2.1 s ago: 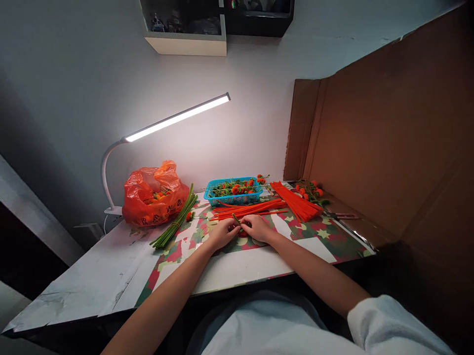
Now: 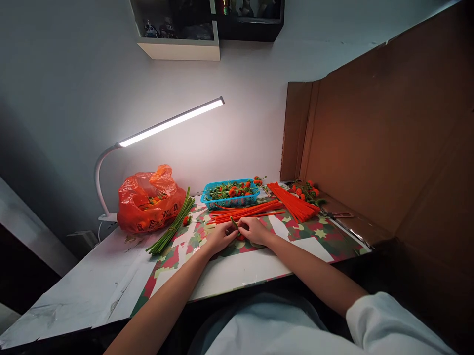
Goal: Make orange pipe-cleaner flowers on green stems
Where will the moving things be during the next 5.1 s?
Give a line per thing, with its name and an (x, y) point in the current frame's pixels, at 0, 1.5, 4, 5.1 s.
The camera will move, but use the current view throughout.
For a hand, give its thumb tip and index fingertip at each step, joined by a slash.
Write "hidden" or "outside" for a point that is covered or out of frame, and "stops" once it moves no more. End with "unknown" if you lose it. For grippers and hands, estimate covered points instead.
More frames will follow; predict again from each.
left hand: (237, 231)/(236, 235) (239, 231)/(235, 233) (236, 241)/(238, 212) (239, 231)/(236, 234)

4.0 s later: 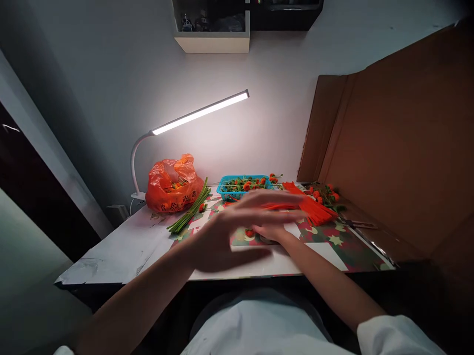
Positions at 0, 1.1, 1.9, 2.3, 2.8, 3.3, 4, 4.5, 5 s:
orange pipe-cleaner flower with green stem: hidden (249, 225) (248, 222) (250, 213) (247, 216) (245, 218) (247, 214) stops
left hand: (248, 232)/(253, 205) (250, 224)/(247, 228) (250, 222)/(247, 227) (251, 217)/(249, 218) (248, 216)/(245, 221) (246, 213)/(247, 218) (250, 220)/(248, 215) (252, 223)/(249, 217) (247, 216)/(246, 214)

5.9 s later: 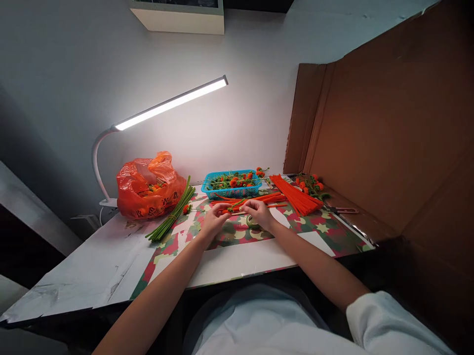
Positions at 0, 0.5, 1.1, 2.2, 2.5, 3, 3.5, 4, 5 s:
orange pipe-cleaner flower with green stem: (236, 209) (238, 210) (238, 211) (236, 218) (237, 219) (235, 219) stops
left hand: (233, 214)/(231, 206) (240, 219)/(237, 214) (239, 217)/(237, 213) (238, 218)/(236, 221) (237, 219)/(236, 221) (235, 220)/(234, 223) (233, 221)/(231, 223) (233, 218)/(231, 218) (236, 217)/(235, 221)
right hand: (242, 207)/(242, 211) (238, 212)/(237, 214) (237, 213)/(240, 213) (236, 219)/(238, 220) (238, 220)/(238, 222) (237, 219)/(236, 220) (237, 220)/(236, 221) (238, 219)/(236, 220) (234, 215)/(235, 218)

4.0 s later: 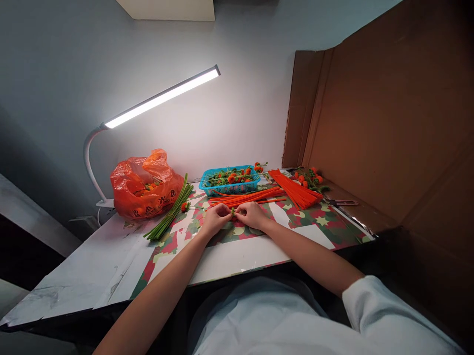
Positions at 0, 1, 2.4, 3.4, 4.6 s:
orange pipe-cleaner flower with green stem: (233, 214) (231, 213) (235, 210) (234, 215) (237, 205)
left hand: (232, 215)/(230, 214) (234, 214)/(234, 217) (237, 211)/(232, 214) (236, 218)/(233, 221) (232, 205)/(233, 206)
right hand: (236, 215)/(235, 216) (232, 211)/(234, 215) (234, 208)/(237, 210) (234, 219)/(234, 218) (236, 205)/(238, 207)

